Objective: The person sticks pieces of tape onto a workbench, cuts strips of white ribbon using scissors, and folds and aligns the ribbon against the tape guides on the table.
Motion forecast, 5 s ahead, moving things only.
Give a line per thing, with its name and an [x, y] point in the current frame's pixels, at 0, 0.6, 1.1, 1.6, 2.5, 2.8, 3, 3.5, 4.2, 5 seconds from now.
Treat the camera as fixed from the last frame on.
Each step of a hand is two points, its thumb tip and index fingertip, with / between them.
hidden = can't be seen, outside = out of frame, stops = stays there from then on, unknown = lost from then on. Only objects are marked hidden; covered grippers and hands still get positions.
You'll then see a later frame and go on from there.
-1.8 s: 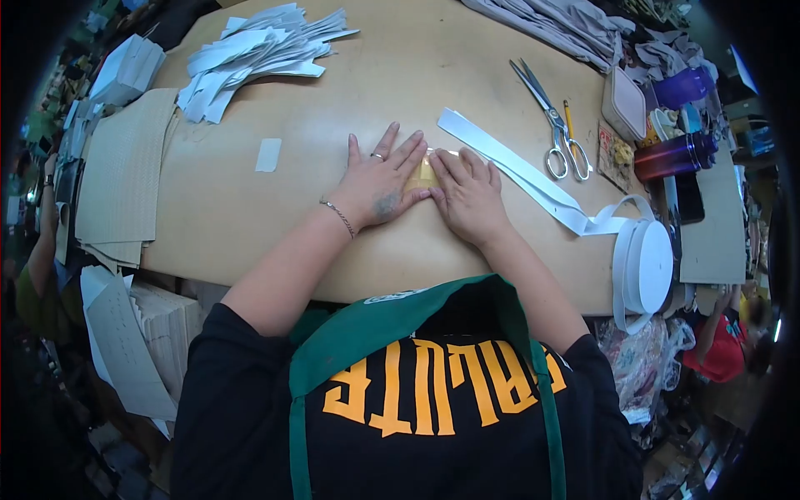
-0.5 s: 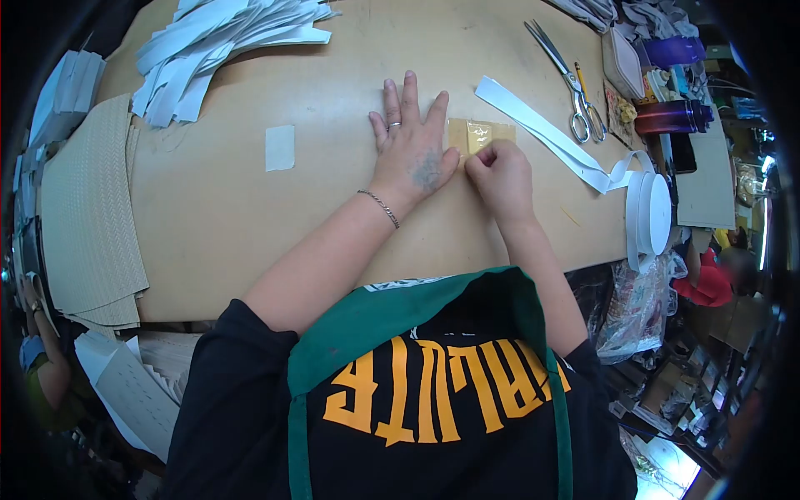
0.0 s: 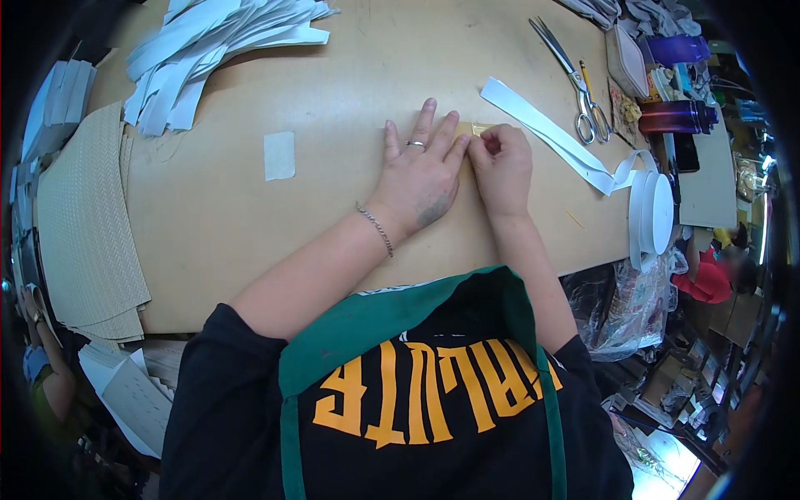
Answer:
long white ribbon: [556, 137] [556, 137] [556, 137] [556, 137] [561, 145] [563, 147] [585, 160] [607, 213] [527, 243] [531, 185]
white ribbon roll: [654, 212] [654, 212] [654, 212] [654, 212] [654, 212] [654, 212] [654, 212] [655, 215] [648, 191] [648, 191]
left hand: [449, 171]/[461, 140] [351, 201]/[302, 140] [378, 273]/[354, 225] [479, 236]/[484, 210] [491, 81]/[461, 58] [500, 102]/[489, 81] [541, 124]/[535, 104] [523, 248]/[516, 212] [408, 314]/[406, 280] [363, 174]/[345, 161]
right hand: [474, 142]/[484, 141] [427, 217]/[463, 147] [472, 235]/[491, 204] [598, 204]/[605, 190] [588, 294]/[587, 292] [592, 283]/[599, 274] [617, 273]/[630, 261] [646, 256]/[652, 266] [638, 217]/[662, 193] [371, 196]/[371, 168]

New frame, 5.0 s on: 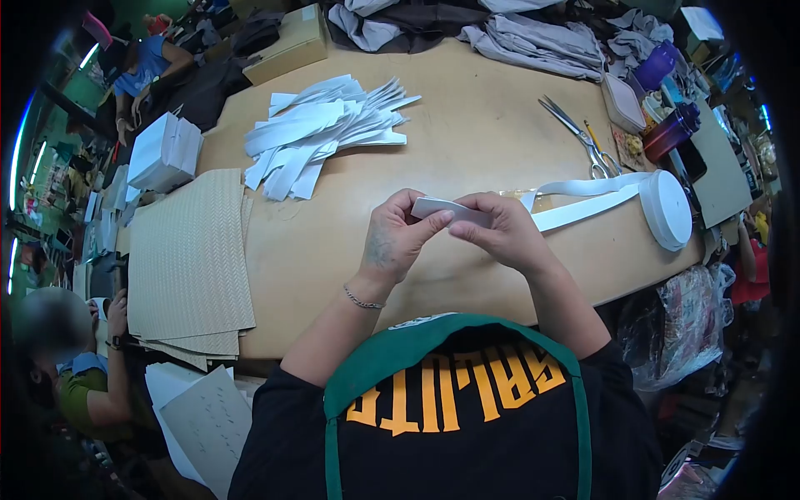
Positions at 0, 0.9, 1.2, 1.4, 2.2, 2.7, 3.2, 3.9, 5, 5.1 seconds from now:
long white ribbon: [550, 215] [560, 213] [559, 214] [555, 216] [523, 202] [465, 217] [522, 219] [515, 206] [501, 206] [500, 206]
left hand: [448, 213]/[436, 208] [447, 200]/[448, 193] [444, 201]/[446, 198] [440, 201]/[439, 198] [395, 200]/[403, 205] [419, 212]/[426, 214] [385, 231]/[375, 217] [393, 233]/[386, 225] stops
right hand: [453, 226]/[451, 213] [469, 208]/[458, 194] [465, 208]/[456, 195] [460, 208]/[456, 200] [581, 212]/[583, 205] [465, 216]/[457, 193] [436, 224]/[438, 217] [426, 217]/[424, 214] [425, 217]/[403, 212] [425, 217]/[403, 212]

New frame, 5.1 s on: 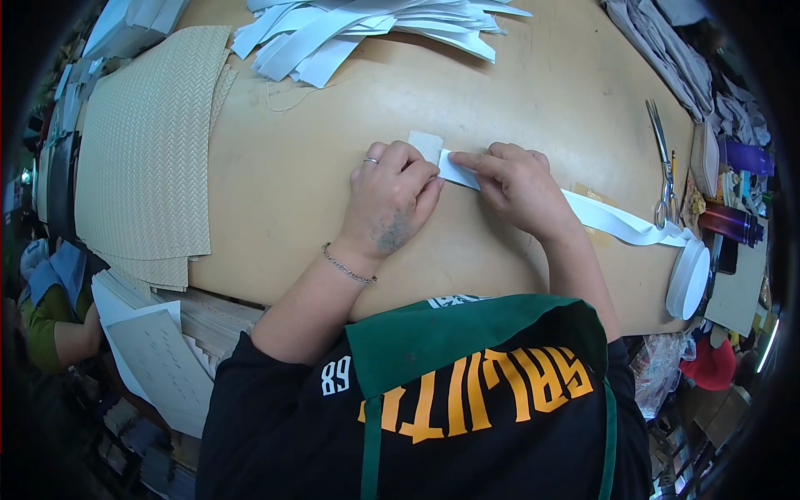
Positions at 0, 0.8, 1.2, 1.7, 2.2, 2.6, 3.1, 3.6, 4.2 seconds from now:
long white ribbon: [578, 207] [580, 210] [574, 205] [574, 207] [575, 208] [581, 211] [612, 223] [571, 208] [576, 211]
left hand: [433, 183]/[431, 175] [431, 181]/[427, 174] [427, 183]/[440, 171] [421, 184]/[436, 172] [420, 196]/[438, 176] [427, 204]/[439, 172] [443, 202]/[442, 191] [455, 210]/[504, 187] [466, 219]/[524, 190]
right hand: [484, 176]/[459, 156] [484, 175]/[461, 160] [486, 179]/[460, 161] [486, 180]/[458, 162] [485, 179]/[458, 161] [482, 179]/[457, 158] [531, 196]/[527, 151] [587, 210]/[596, 200] [593, 214]/[601, 211]

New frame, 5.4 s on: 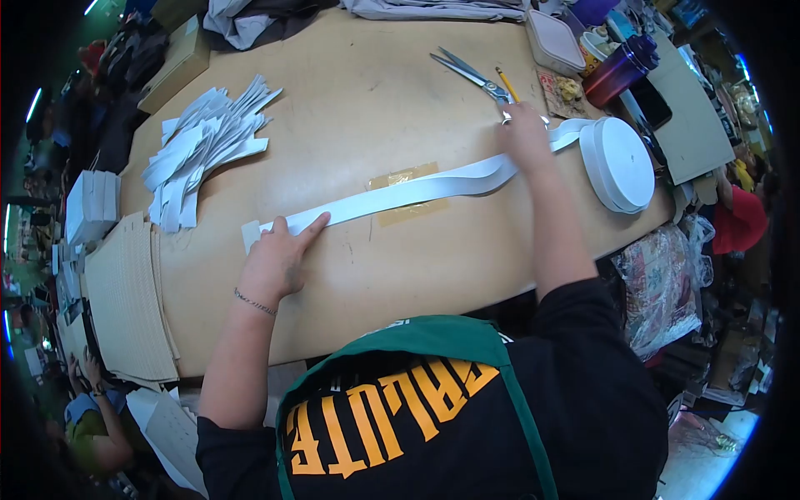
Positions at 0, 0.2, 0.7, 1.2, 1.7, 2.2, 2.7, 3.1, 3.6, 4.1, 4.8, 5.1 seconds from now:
silver scissors: [492, 90] [495, 91] [505, 88] [488, 244] [440, 302] [415, 289] [404, 268] [406, 267] [408, 267] [409, 270] [407, 262] [406, 258]
long white ribbon: [425, 189] [401, 197] [388, 201] [377, 199] [376, 198] [375, 198] [373, 192] [375, 188] stops
right hand: [501, 123]/[503, 114] [515, 130]/[524, 122] [520, 110]/[527, 109] [513, 274]/[499, 311] [455, 358]/[465, 367] [426, 333]/[435, 351] [406, 310]/[423, 335] [403, 310]/[417, 333] [403, 310]/[411, 332] [404, 311]/[414, 333] [408, 300]/[423, 330] [407, 296]/[422, 326]

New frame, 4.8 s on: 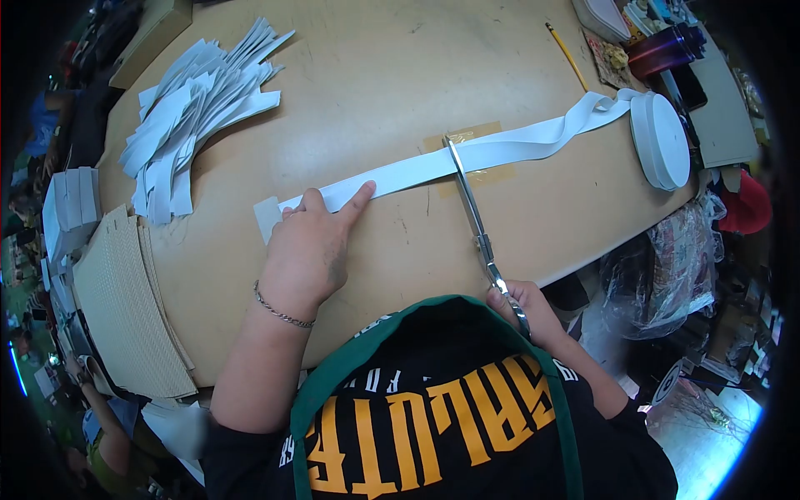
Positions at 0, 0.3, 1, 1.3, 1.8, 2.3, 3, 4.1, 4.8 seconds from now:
silver scissors: [482, 244] [482, 240] [481, 237] [482, 239] [576, 148] [497, 30] stops
long white ribbon: [469, 156] [472, 154] [470, 156] [471, 158] [555, 154] stops
left hand: [317, 254]/[365, 188] [316, 253]/[364, 187] [316, 255]/[363, 187] [316, 255]/[363, 187] [317, 254]/[366, 187] [316, 255]/[364, 186] [316, 255]/[366, 186] [333, 250]/[362, 189] [296, 240]/[287, 170]
right hand: [484, 289]/[496, 320] [485, 286]/[494, 314] [482, 285]/[493, 311] [475, 285]/[488, 314] [584, 215]/[580, 232] [512, 91]/[514, 60] [453, 213]/[448, 188] [426, 183]/[423, 154] [427, 188]/[429, 167]

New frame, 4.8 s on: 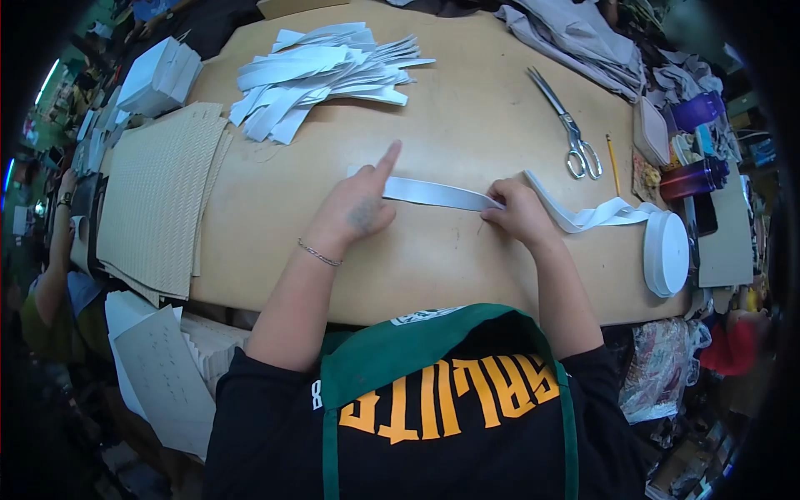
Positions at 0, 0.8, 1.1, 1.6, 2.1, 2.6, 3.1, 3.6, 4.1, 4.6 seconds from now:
long white ribbon: [581, 219] [581, 219] [581, 219] [602, 210] [564, 204] [567, 195] [583, 228] [537, 238] [544, 238] [514, 225]
white ribbon roll: [666, 252] [666, 252] [666, 252] [666, 252] [666, 252] [666, 252] [666, 252] [659, 251] [678, 267] [669, 274]
short white ribbon strip: [438, 194] [426, 199] [415, 176] hidden hidden hidden hidden hidden hidden hidden
left hand: [379, 205]/[401, 151] [447, 210]/[451, 173] [374, 180]/[383, 176] [381, 80]/[394, 48] [538, 191]/[534, 178] [545, 187]/[541, 184] [540, 223]/[538, 221] [435, 236]/[438, 239] [461, 216]/[464, 215] [365, 199]/[368, 198]
right hand: [485, 216]/[492, 202] [483, 214]/[486, 208] [502, 217]/[509, 188] [547, 207]/[550, 197] [556, 206]/[552, 200] [560, 197]/[558, 191] [596, 234]/[601, 231] [609, 252]/[614, 237] [637, 274]/[644, 259] [626, 256]/[629, 246]

